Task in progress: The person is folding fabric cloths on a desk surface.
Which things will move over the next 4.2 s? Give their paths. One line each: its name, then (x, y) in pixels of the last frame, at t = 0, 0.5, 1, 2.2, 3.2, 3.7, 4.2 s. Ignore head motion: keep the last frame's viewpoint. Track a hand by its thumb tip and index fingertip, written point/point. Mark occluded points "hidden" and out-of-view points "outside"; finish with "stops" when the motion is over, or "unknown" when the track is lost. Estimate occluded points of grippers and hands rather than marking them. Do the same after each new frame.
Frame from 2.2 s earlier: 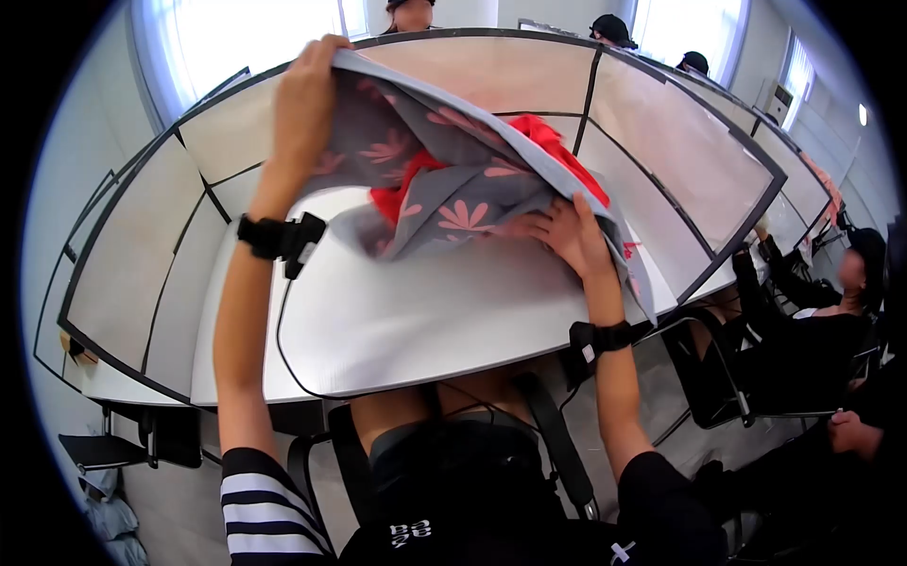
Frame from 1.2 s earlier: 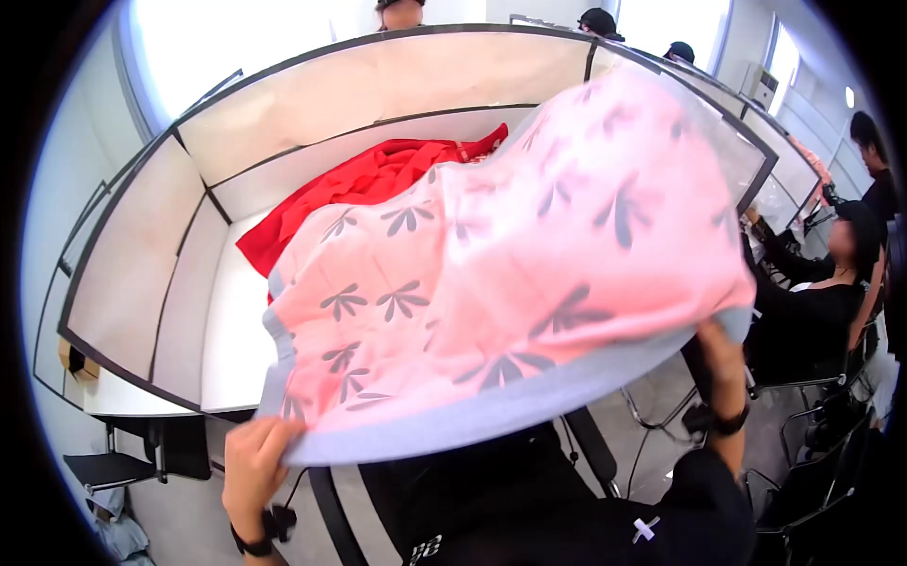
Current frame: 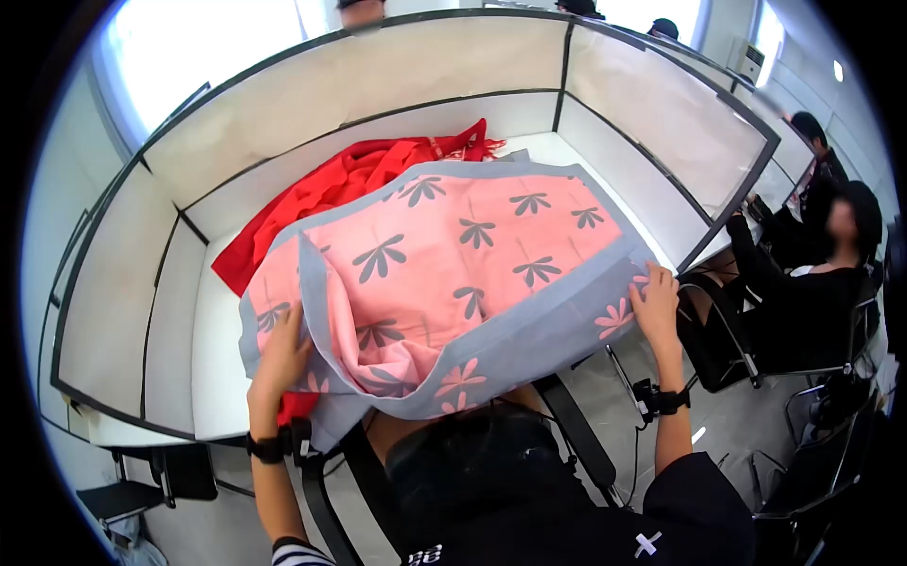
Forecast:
gray and pink floral cloth: (446, 290) (441, 289) (416, 296) stops
left hand: (311, 329)/(305, 290) (362, 284)/(342, 262) (424, 361)/(402, 316) (428, 361)/(426, 336) (441, 366)/(446, 342) (448, 372)/(451, 349) (467, 374)/(478, 351)
right hand: (633, 284)/(649, 259) (584, 281)/(580, 253) (443, 337)/(433, 335) (467, 347)/(451, 338) (464, 337)/(454, 334) (474, 334)/(463, 318) (478, 326)/(485, 331)

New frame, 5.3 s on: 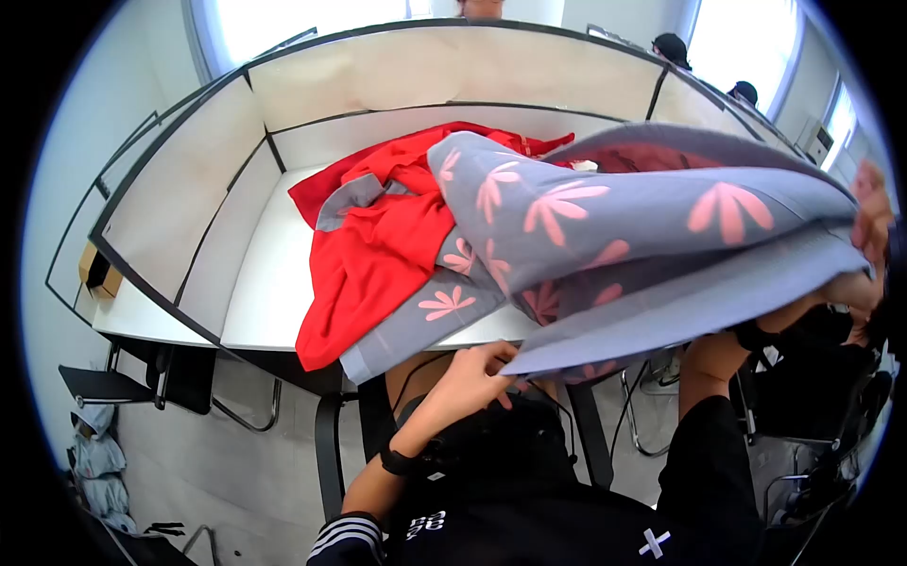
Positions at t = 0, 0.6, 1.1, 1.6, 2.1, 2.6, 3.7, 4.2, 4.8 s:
gray and pink floral cloth: (638, 241) (560, 232) (494, 202) (530, 243) (553, 202) (558, 237) (542, 244) stops
left hand: (515, 372)/(515, 359) (273, 183)/(251, 162) (269, 168)/(281, 180) (268, 222)/(246, 226) (242, 117)/(239, 135) (241, 117)/(238, 133) (258, 178)/(237, 189) stops

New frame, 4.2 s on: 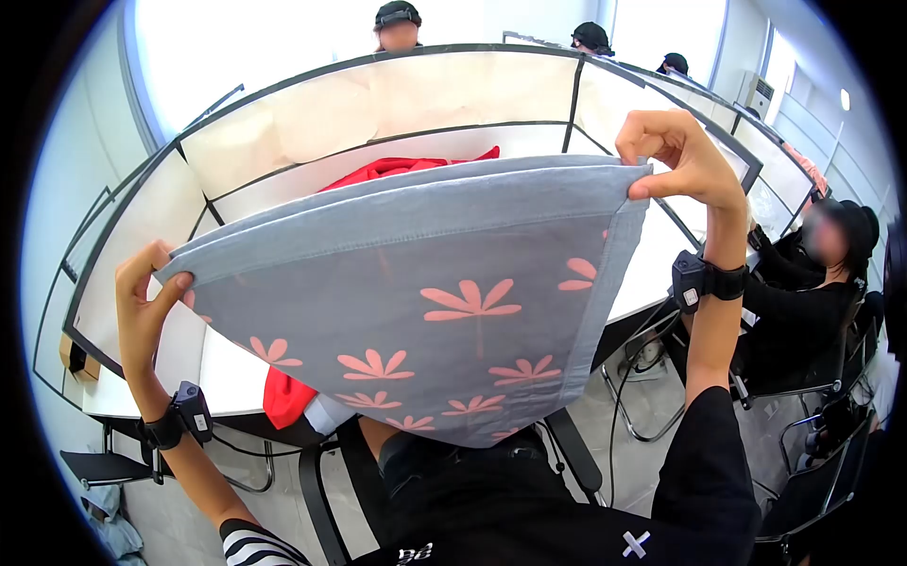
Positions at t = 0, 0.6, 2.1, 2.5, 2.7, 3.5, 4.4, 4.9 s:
gray and pink floral cloth: (432, 290) (432, 288) (323, 31) (387, 346) (384, 338) (392, 275) (400, 271) (402, 269)
right hand: (632, 198)/(632, 165) (626, 184)/(618, 143) outside (634, 339)/(623, 328) (594, 302)/(587, 293) (504, 235)/(509, 238) (510, 254)/(520, 264) (513, 261)/(517, 272)

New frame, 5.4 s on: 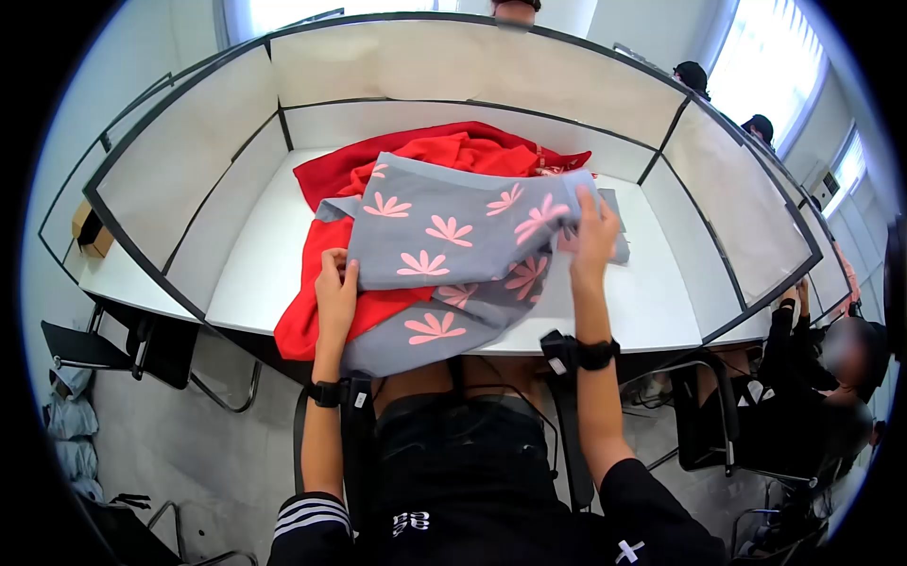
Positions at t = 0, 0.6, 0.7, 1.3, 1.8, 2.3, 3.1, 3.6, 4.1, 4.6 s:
gray and pink floral cloth: (453, 226) (411, 224) (408, 221) (404, 226) (409, 228) (435, 226) (816, 417) (746, 328) hidden hidden
red fringed scarf: (361, 304) (361, 304) (361, 304) (361, 304) (361, 304) (361, 304) (361, 304) (361, 304) (361, 304) (384, 261)
left hand: (353, 257)/(346, 252) (350, 262)/(345, 257) (349, 262)/(344, 257) (338, 261)/(339, 262) (347, 265)/(339, 259) (337, 259)/(349, 263) (363, 274)/(365, 274) (360, 273)/(362, 274) (377, 277)/(369, 275) (393, 280)/(390, 277)
right hand: (580, 184)/(569, 189) (381, 276)/(378, 248) (394, 268)/(389, 242) (372, 295)/(361, 253) (477, 212)/(480, 207) (487, 204)/(471, 204) (798, 378)/(807, 382) (715, 331)/(718, 319) (592, 303)/(587, 276) (508, 314)/(494, 292)

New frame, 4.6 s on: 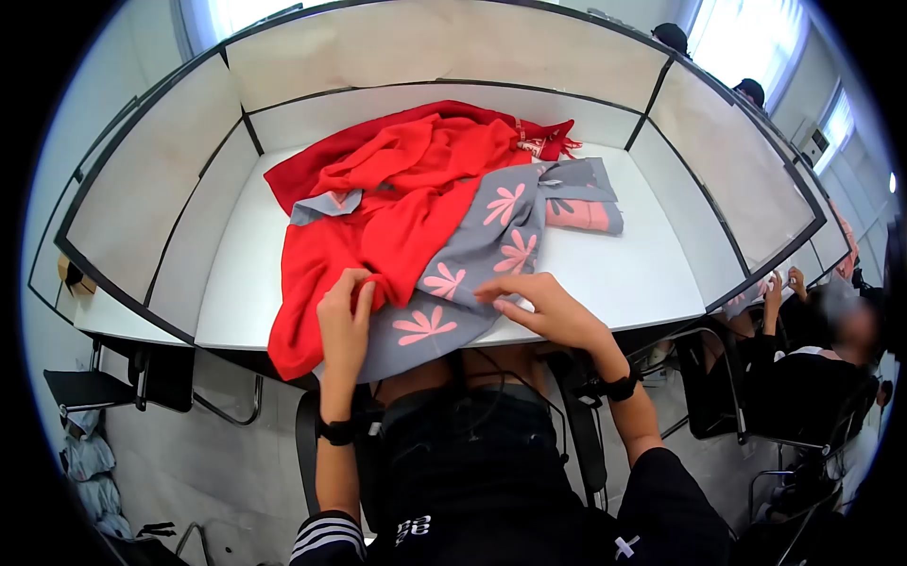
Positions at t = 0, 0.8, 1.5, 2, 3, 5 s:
red fringed scarf: (361, 262) (466, 295) (461, 291) (455, 296) (457, 296) hidden
left hand: (373, 281)/(370, 278) (412, 292)/(391, 261) (408, 342)/(393, 326) (350, 261)/(354, 272) (368, 306)/(367, 279) unknown
right hand: (500, 305)/(481, 282) (521, 256)/(503, 231) (538, 292)/(530, 249) (573, 310)/(569, 271) (567, 348)/(558, 322) unknown

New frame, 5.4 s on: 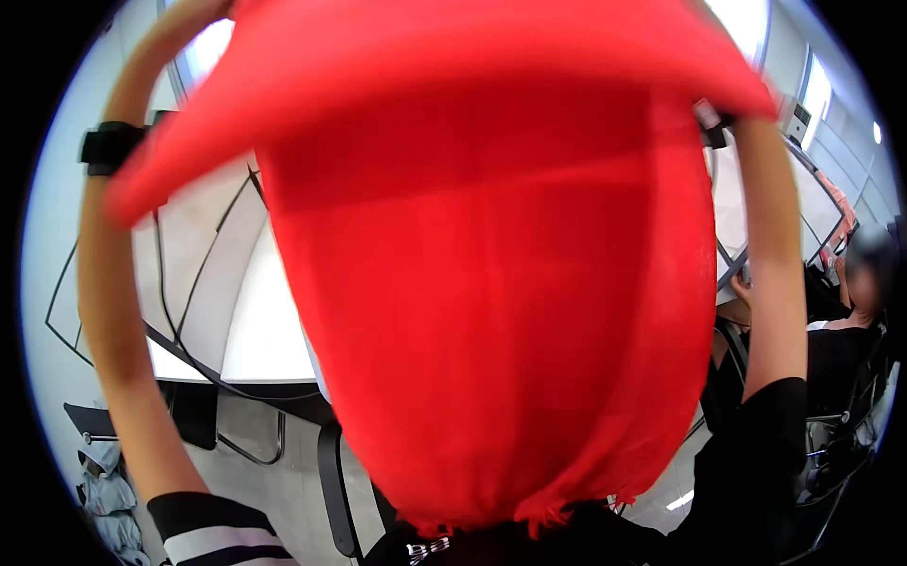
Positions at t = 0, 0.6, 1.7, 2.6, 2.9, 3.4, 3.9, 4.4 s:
red fringed scarf: (482, 248) (439, 243) (448, 292) (464, 302) (466, 310) (458, 278) (443, 295) (454, 308)
left hand: outside (316, 145)/(314, 150) (356, 241)/(350, 230) (414, 287)/(418, 257) (418, 282)/(420, 260) (374, 265)/(388, 249) (449, 258)/(444, 250) (461, 261)/(455, 236)
right hand: outside (530, 102)/(532, 100) (544, 223)/(541, 212) (520, 301)/(508, 274) (514, 295)/(508, 278) (586, 248)/(565, 239) (483, 255)/(456, 234) (483, 275)/(464, 260)

